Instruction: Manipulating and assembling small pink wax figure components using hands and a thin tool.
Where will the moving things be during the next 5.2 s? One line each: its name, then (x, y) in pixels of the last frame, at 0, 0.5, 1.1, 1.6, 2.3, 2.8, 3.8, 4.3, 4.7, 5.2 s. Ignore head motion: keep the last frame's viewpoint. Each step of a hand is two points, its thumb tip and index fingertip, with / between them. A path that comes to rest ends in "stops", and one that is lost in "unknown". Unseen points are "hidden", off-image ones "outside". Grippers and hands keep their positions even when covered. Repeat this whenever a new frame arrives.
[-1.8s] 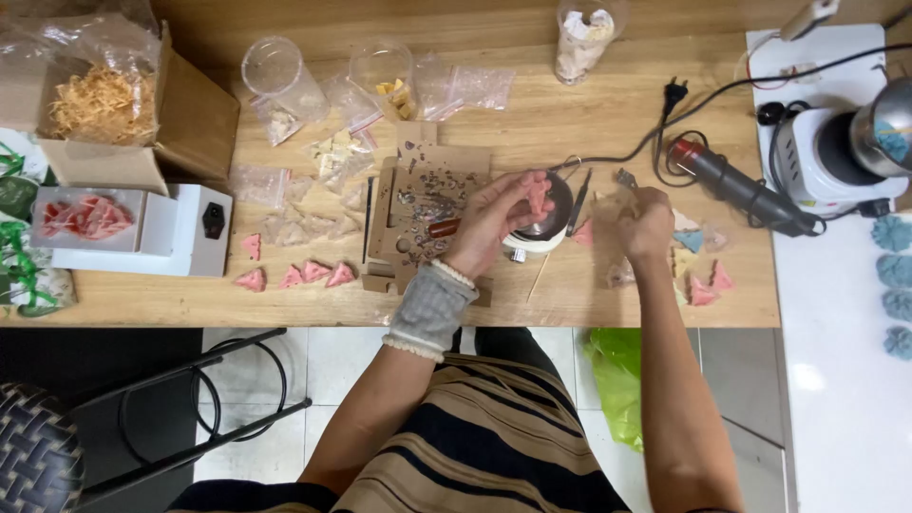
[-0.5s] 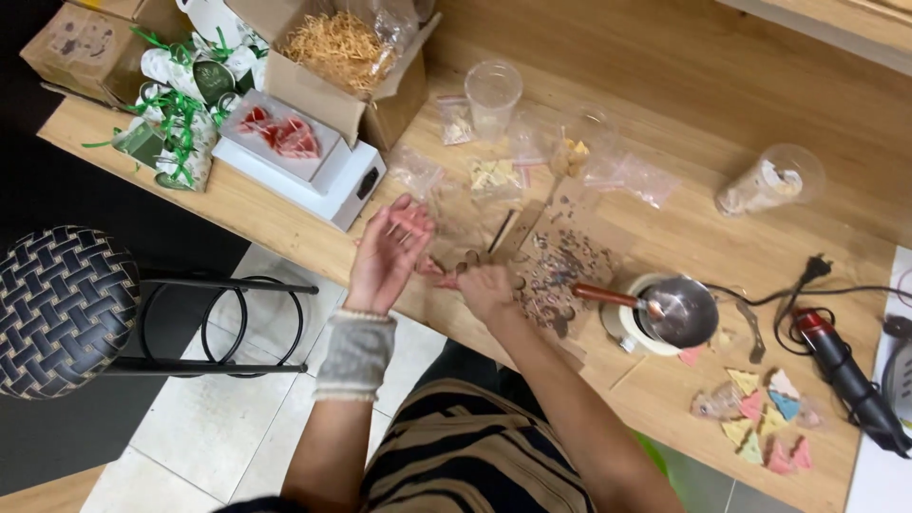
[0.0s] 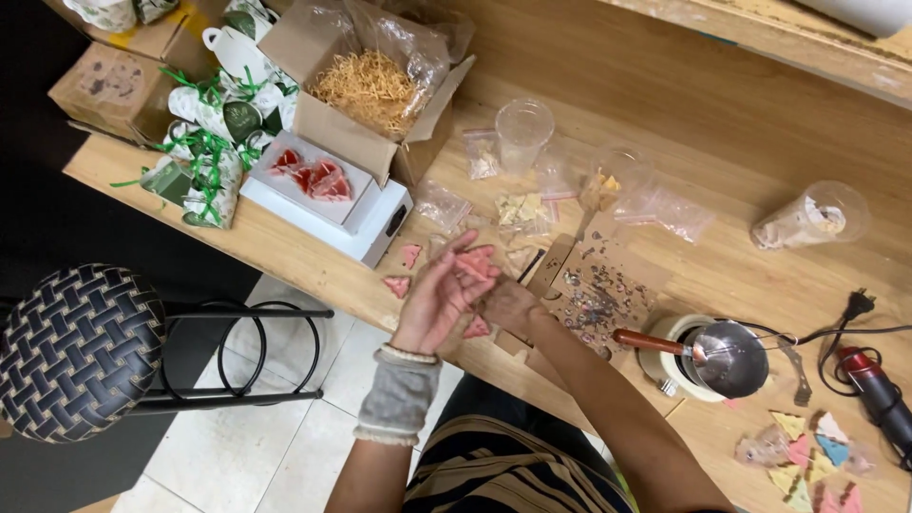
pink triangular wax piece: (476, 262) (521, 256) (712, 334) (734, 345) stops
thin black brush: (529, 269) (538, 260) (850, 453) (833, 401) (834, 412) (812, 388) (820, 408) (816, 394) (829, 393) (835, 400)
left hand: (451, 253)/(473, 232) (511, 262)/(513, 230) (710, 364)/(735, 300) (724, 376)/(772, 323) (738, 344)/(753, 310) (736, 327)/(755, 320) (742, 323)/(756, 309) (738, 323)/(757, 304) (740, 352)/(758, 314) (725, 368)/(761, 322)
right hand: (481, 309)/(464, 286) (485, 287)/(477, 276) (889, 488)/(881, 476) (884, 423)/(865, 409) (879, 425)/(860, 416) (859, 415)/(847, 405) (863, 423)/(849, 416) (857, 414)/(847, 406) (876, 416)/(863, 406) (875, 417)/(862, 405)

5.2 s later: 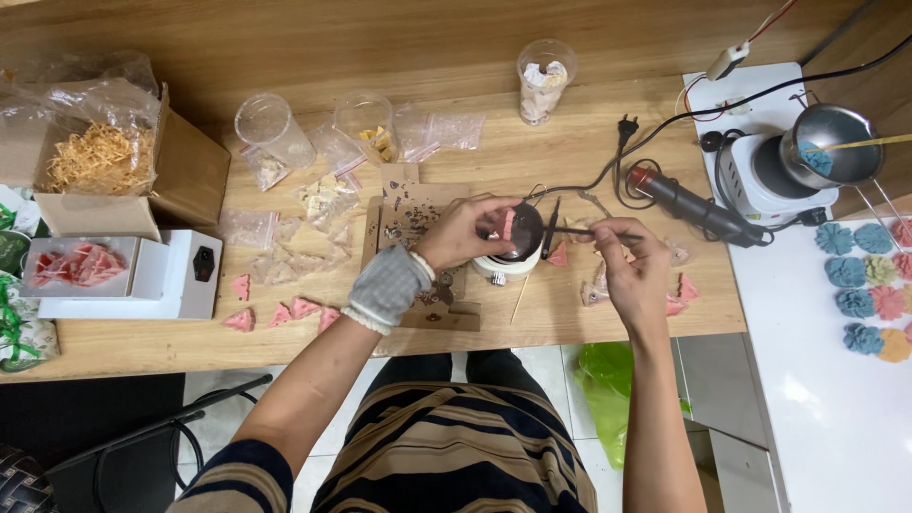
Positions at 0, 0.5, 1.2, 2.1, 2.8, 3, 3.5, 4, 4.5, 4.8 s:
pink triangular wax piece: (507, 225) (505, 226) (496, 209) (499, 213) (576, 303) (564, 311) (567, 288) stops
thin black brush: (584, 232) (577, 223) (577, 220) (573, 226) (725, 316) (732, 363) (722, 307) (712, 302) stops
left hand: (509, 253)/(519, 200) (510, 257)/(523, 191) (482, 190)/(506, 193) (482, 196)/(506, 193) (570, 297)/(585, 297) (573, 315)/(571, 313) (566, 291)/(561, 292) (492, 214)/(521, 201) (500, 156)/(519, 155) (464, 205)/(517, 164)
right hand: (600, 231)/(592, 226) (593, 222)/(586, 217) (600, 222)/(594, 219) (590, 228)/(585, 224) (744, 340)/(736, 333) (743, 392)/(738, 380) (711, 340)/(716, 319) (492, 288)/(487, 237) (571, 224)/(542, 160) (527, 194)/(546, 139)

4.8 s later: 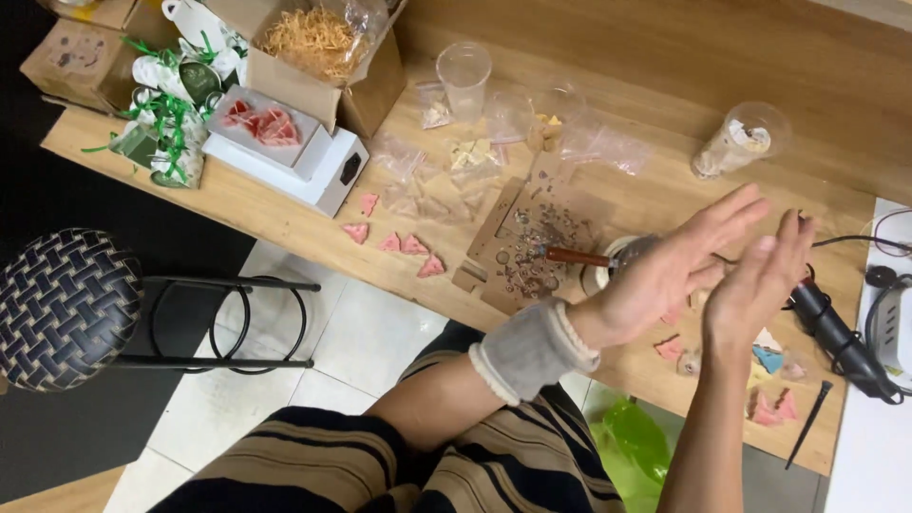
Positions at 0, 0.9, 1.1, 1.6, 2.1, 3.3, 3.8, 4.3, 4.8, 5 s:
pink triangular wax piece: (356, 232) (356, 232) (356, 232) (403, 263) (598, 353) (669, 316) (678, 294) (674, 299) (669, 294) (673, 287)
thin wooden skewer: hidden hidden hidden hidden (632, 350) (780, 385) (761, 363) (742, 361) (747, 377) (730, 373)
left hand: (703, 229)/(753, 216) (344, 243)/(330, 217) (359, 267)/(335, 238) (421, 279)/(402, 249) (600, 380)/(611, 339) (661, 342)/(691, 291) (684, 325)/(694, 269) (684, 325)/(684, 276) (687, 321)/(675, 273) (690, 312)/(670, 274)
right hand: (743, 247)/(780, 206) (559, 274)/(563, 282) (542, 272)/(548, 263) (569, 370)/(568, 365) (620, 356)/(623, 364) (760, 378)/(760, 372) (717, 312)/(726, 318) (706, 313)/(714, 318) (706, 315)/(717, 326) (690, 310)/(703, 322)

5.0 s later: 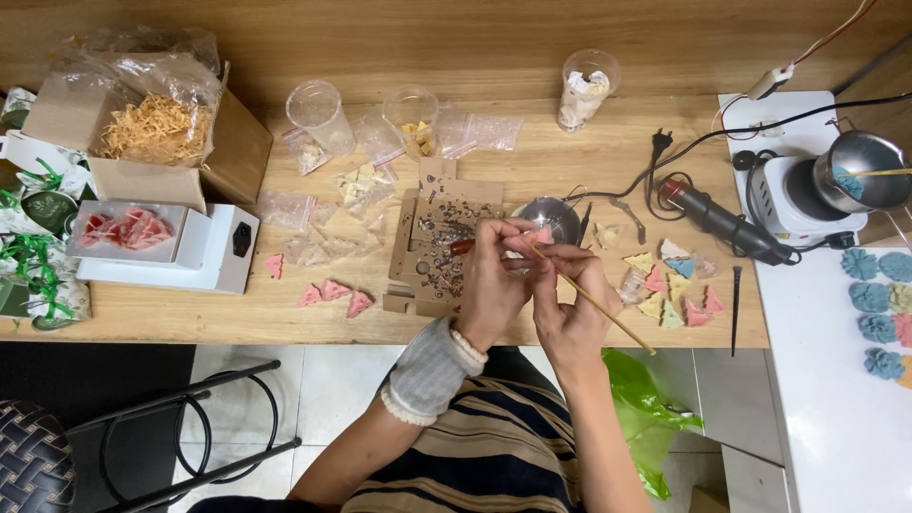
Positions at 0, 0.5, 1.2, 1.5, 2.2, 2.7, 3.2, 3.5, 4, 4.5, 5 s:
thin wooden skewer: (594, 301) (587, 299) (579, 296) (583, 294) (600, 290) (591, 296) (592, 300) (593, 302) (591, 303) (598, 299) (607, 271)
left hand: (552, 257)/(522, 230) (547, 255)/(516, 229) (545, 248)/(514, 226) (548, 250)/(514, 226) (551, 252)/(514, 229) (548, 252)/(513, 231) (545, 255)/(515, 234) (542, 255)/(513, 234) (540, 253)/(512, 233) (539, 252)/(517, 233) (531, 246)/(524, 204)
right hand: (544, 258)/(558, 264) (540, 257)/(554, 262) (538, 256)/(549, 258) (541, 251)/(552, 256) (557, 245)/(564, 254) (558, 248)/(565, 255) (555, 250)/(564, 262) (557, 253)/(564, 264) (557, 254)/(565, 266) (560, 256)/(566, 267) (550, 245)/(554, 239)

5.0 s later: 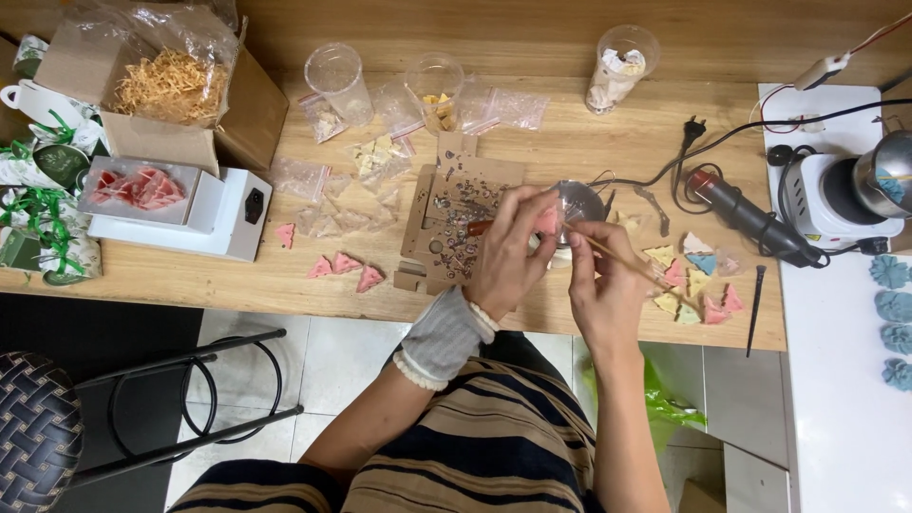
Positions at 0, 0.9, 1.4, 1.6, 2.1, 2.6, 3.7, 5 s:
thin wooden skewer: (633, 266) (627, 280) (634, 281) (639, 284) (650, 281) (655, 274) (643, 278) (643, 278)
left hand: (553, 235)/(550, 191) (559, 232)/(553, 201) (562, 228)/(548, 210) (559, 231)/(547, 210) (559, 229)/(545, 212) (567, 224)/(548, 210) (562, 231)/(551, 212) (570, 234)/(548, 205)

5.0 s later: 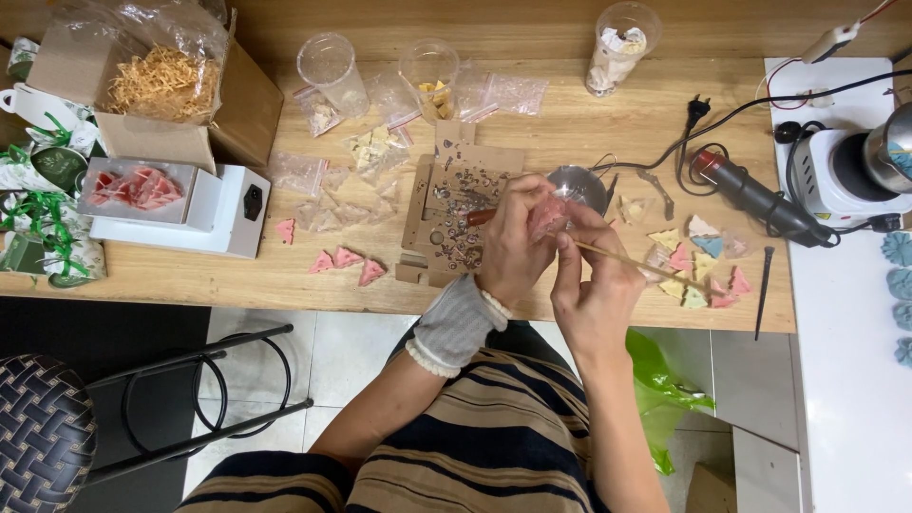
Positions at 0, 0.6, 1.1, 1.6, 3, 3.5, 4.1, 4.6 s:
pink triangular wax piece: (549, 217) (550, 217) (554, 212) (559, 221) (566, 225) stops
thin wooden skewer: (641, 266) (630, 271) (671, 259) (656, 258) (683, 274) (661, 275) (670, 271) (678, 271)
left hand: (566, 222)/(541, 194) (562, 218)/(540, 194) (576, 228)/(554, 191) (584, 241)/(582, 203) stops
right hand: (565, 236)/(570, 235) (555, 238)/(561, 234) (584, 229)/(584, 229) (567, 225)/(569, 216) (602, 220)/(601, 221) (599, 216)/(601, 213) (601, 217)/(602, 225) (606, 217)/(609, 224)

